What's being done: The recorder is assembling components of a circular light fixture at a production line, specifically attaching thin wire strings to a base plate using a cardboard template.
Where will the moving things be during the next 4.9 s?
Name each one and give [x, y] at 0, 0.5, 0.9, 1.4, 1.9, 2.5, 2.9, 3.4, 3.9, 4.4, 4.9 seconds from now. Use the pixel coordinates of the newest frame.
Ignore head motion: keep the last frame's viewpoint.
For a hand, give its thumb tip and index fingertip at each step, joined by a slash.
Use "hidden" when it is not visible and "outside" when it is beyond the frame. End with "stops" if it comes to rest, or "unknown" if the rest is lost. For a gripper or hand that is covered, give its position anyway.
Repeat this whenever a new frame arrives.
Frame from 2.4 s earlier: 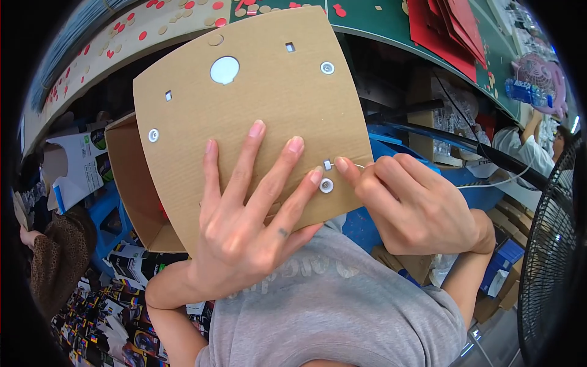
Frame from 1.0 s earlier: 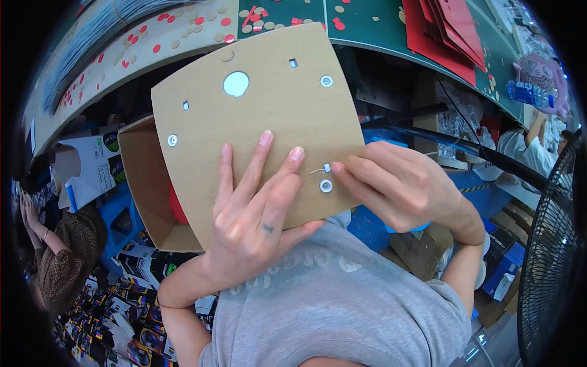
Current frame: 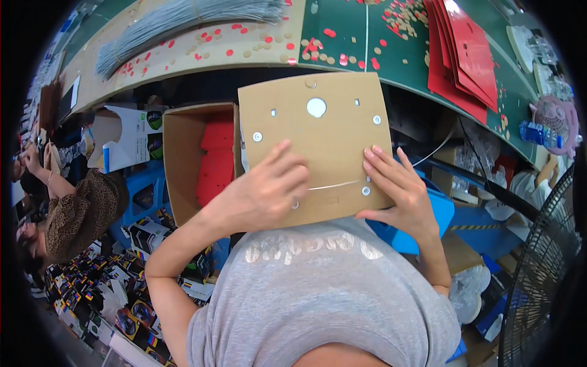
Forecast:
thin silver wire tie: [404, 170] [390, 193] [390, 185] [393, 182] [388, 181] [391, 180] [385, 184] [382, 179] [382, 182] [370, 182] [362, 184]
left hand: [291, 200]/[292, 190] [280, 192]/[280, 161] [286, 193]/[260, 127] [294, 182]/[266, 121] [285, 196]/[261, 121] [287, 194]/[260, 119] [284, 198]/[258, 121] [282, 198]/[254, 123] [282, 195]/[271, 197] [278, 165]/[267, 161] [249, 128]/[255, 120]
right hand: [358, 219]/[363, 165] [319, 206]/[303, 198] [327, 207]/[307, 190] [331, 205]/[305, 183] [326, 211]/[299, 191] [334, 203]/[312, 186] [324, 204]/[304, 187] [321, 204]/[304, 189] [313, 199]/[302, 188] [305, 204]/[289, 191] [452, 153]/[442, 139]

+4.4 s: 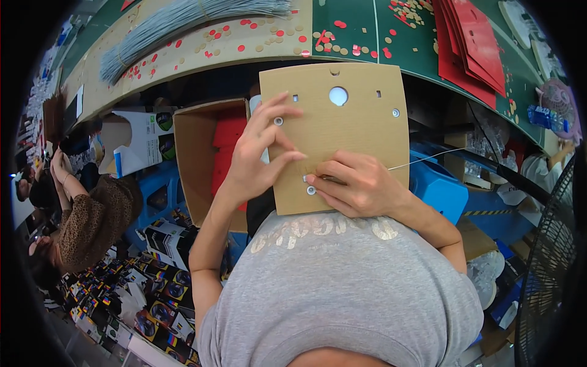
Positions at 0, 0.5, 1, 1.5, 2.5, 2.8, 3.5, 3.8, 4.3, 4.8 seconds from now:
square cardboard template with white base plate underneath: [336, 138] [331, 140] [344, 145] [335, 145] [333, 149] [334, 147] [332, 146] [334, 147] [337, 149] [340, 149]
thin silver wire tie: [390, 169] [382, 172] [408, 164] [404, 172] [405, 174] [405, 172] [406, 170] [406, 171] [397, 179] [393, 181]
left hand: [299, 157]/[287, 153] [267, 122]/[273, 113] [325, 166]/[357, 141] [332, 155]/[362, 120] [332, 155]/[362, 118] [335, 152]/[364, 114] [333, 153]/[361, 115] [335, 155]/[362, 111] [359, 118]/[360, 108] [295, 123]/[291, 121]
right hand: [327, 194]/[311, 182] [465, 138]/[454, 124] [520, 71]/[516, 55] [395, 119]/[383, 102] [391, 129]/[380, 108] [391, 131]/[378, 109] [391, 128]/[379, 107] [401, 127]/[390, 112] [391, 134]/[386, 114] [387, 134]/[385, 122]

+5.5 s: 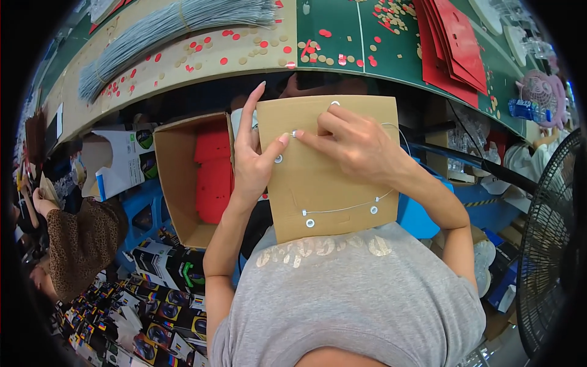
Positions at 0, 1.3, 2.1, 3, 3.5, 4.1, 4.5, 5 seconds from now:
square cardboard template with white base plate underneath: [328, 168] [335, 168] [333, 159] [333, 155] [328, 155] [335, 163] [321, 151] [322, 182]
thin silver wire tie: [389, 193] [398, 188] [388, 187] [371, 188] [371, 180] [368, 195] [335, 192] [330, 229]
left hand: [286, 136]/[262, 87] [288, 141]/[268, 87] [273, 132]/[279, 117] [271, 121]/[276, 125] [280, 135]/[279, 140] [288, 191]/[285, 172] [275, 147]/[263, 115] [292, 148]/[289, 135]
right hand: [328, 148]/[300, 132] [341, 146]/[318, 127] [371, 137]/[379, 111] [367, 172]/[381, 142] [362, 172]/[373, 138] [312, 166]/[294, 119] [305, 125]/[322, 85] [337, 138]/[318, 126]

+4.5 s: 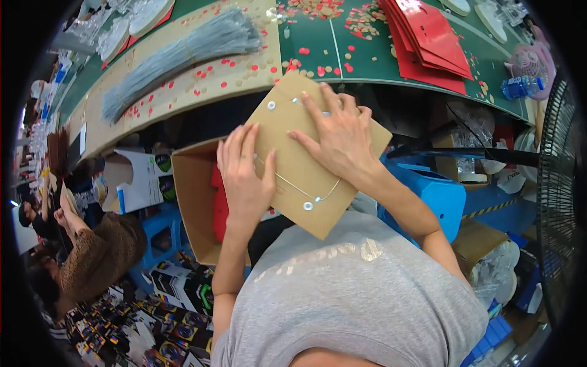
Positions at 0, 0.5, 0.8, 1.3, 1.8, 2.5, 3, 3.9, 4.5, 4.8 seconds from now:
square cardboard template with white base plate underneath: [312, 154] [312, 180] [308, 173] [309, 171] [314, 171] [315, 172] [318, 173] stops
thin silver wire tie: [329, 193] [322, 224] [321, 219] [322, 216] [330, 216] stops
left hand: [270, 154]/[257, 125] [283, 152]/[279, 140] [280, 154]/[282, 147] [279, 149]/[278, 142] [289, 150]/[288, 139] [286, 153]/[289, 148] [288, 161]/[288, 150] [281, 147]/[283, 131] [284, 153]/[300, 138] [287, 163]/[302, 143]
right hand: [295, 133]/[306, 97] [322, 139]/[301, 128] [321, 134]/[305, 122] [323, 132]/[315, 121] [316, 142]/[307, 135] [309, 149]/[306, 142] [311, 147]/[311, 141] [311, 140]/[316, 130] [309, 143]/[315, 135] [311, 134]/[318, 113]

